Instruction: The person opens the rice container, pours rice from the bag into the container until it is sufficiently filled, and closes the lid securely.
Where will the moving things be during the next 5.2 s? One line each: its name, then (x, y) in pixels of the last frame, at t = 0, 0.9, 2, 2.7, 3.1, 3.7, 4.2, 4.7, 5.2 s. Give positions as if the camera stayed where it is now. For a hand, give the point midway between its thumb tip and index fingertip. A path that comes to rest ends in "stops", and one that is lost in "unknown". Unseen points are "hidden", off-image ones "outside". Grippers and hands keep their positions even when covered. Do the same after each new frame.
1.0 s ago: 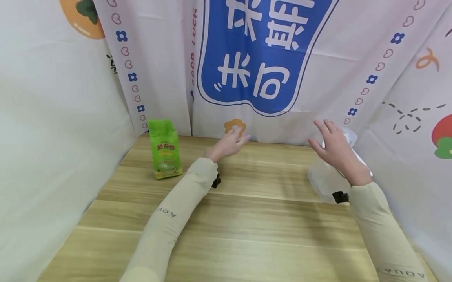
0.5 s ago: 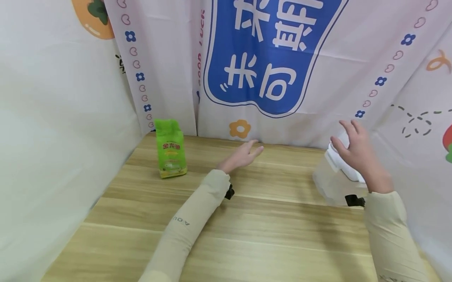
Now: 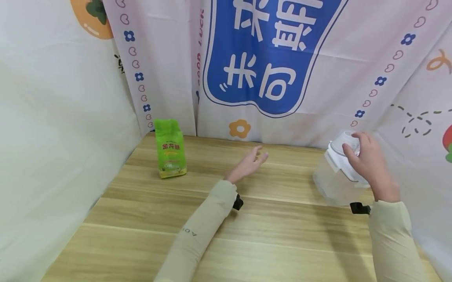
translucent rice container with white lid: (340, 172) (340, 172) (340, 172) (319, 167) (310, 168) (291, 168) (277, 168) (264, 166) (257, 166)
left hand: (259, 149) (273, 154) (304, 157) (296, 152) (288, 154) (271, 157) (258, 159) (244, 159) (238, 160)
right hand: (341, 140) (343, 155) (348, 157) (331, 153) (321, 152) (302, 153) (285, 153) (268, 151) (260, 152)

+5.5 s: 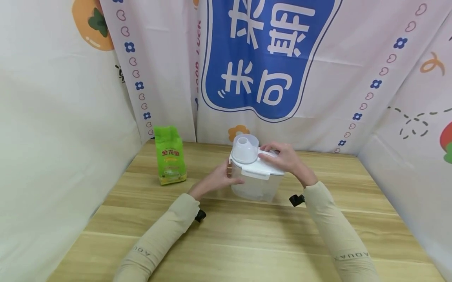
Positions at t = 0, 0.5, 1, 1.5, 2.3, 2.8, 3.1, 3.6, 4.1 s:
left hand: (236, 166) (235, 165) (233, 161) (233, 150) (236, 143) (237, 146) (236, 146) stops
right hand: (256, 156) (256, 155) (265, 162) (268, 170) (273, 179) (266, 181) stops

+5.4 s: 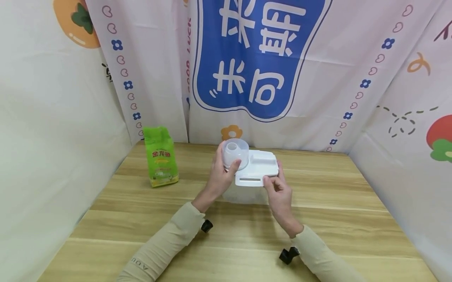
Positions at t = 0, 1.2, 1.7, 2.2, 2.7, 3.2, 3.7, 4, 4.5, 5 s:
translucent rice container with white lid: (247, 173) (246, 173) (245, 173) (244, 172) (243, 172) (242, 172) stops
left hand: (227, 149) (227, 150) (226, 150) (223, 148) (222, 147) (219, 144) (217, 142) (215, 139) (216, 136) (221, 132)
right hand: (258, 181) (264, 175) (268, 157) (265, 157) (264, 161) (264, 164) (261, 169) (260, 171) (258, 174) (256, 177)

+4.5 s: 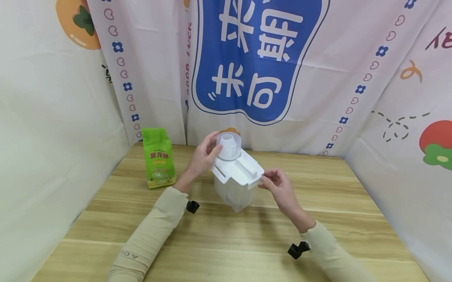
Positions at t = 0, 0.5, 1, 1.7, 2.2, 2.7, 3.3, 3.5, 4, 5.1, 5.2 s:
left hand: (215, 138) (219, 134) (223, 136) (224, 138) (225, 139) (225, 139) (226, 139) (227, 140) (230, 144) (248, 186) (247, 187)
right hand: (256, 175) (254, 179) (254, 178) (252, 179) (253, 180) (254, 180) (254, 183) (254, 184) (255, 175) (237, 150) (236, 151)

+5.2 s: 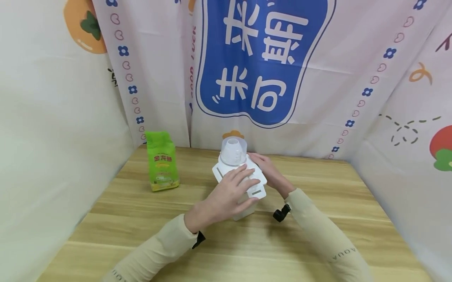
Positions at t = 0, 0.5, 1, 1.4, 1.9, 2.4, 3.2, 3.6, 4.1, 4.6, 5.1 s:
left hand: (251, 191) (247, 189) (241, 189) (230, 182) (223, 171) (227, 168) stops
right hand: (240, 154) (242, 157) (247, 161) (251, 164) (255, 169) (257, 173) stops

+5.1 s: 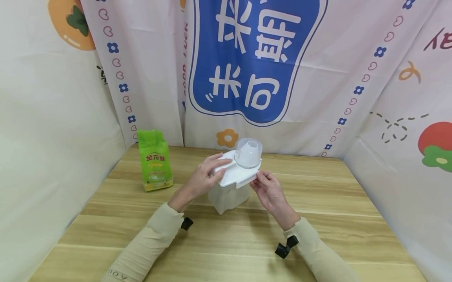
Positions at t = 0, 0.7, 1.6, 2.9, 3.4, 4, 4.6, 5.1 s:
left hand: (222, 166) (222, 167) (222, 167) (219, 166) (219, 166) (217, 162) (216, 152) (216, 151)
right hand: (252, 173) (251, 173) (252, 172) (260, 175) (265, 157) (260, 161) (255, 167) (252, 170)

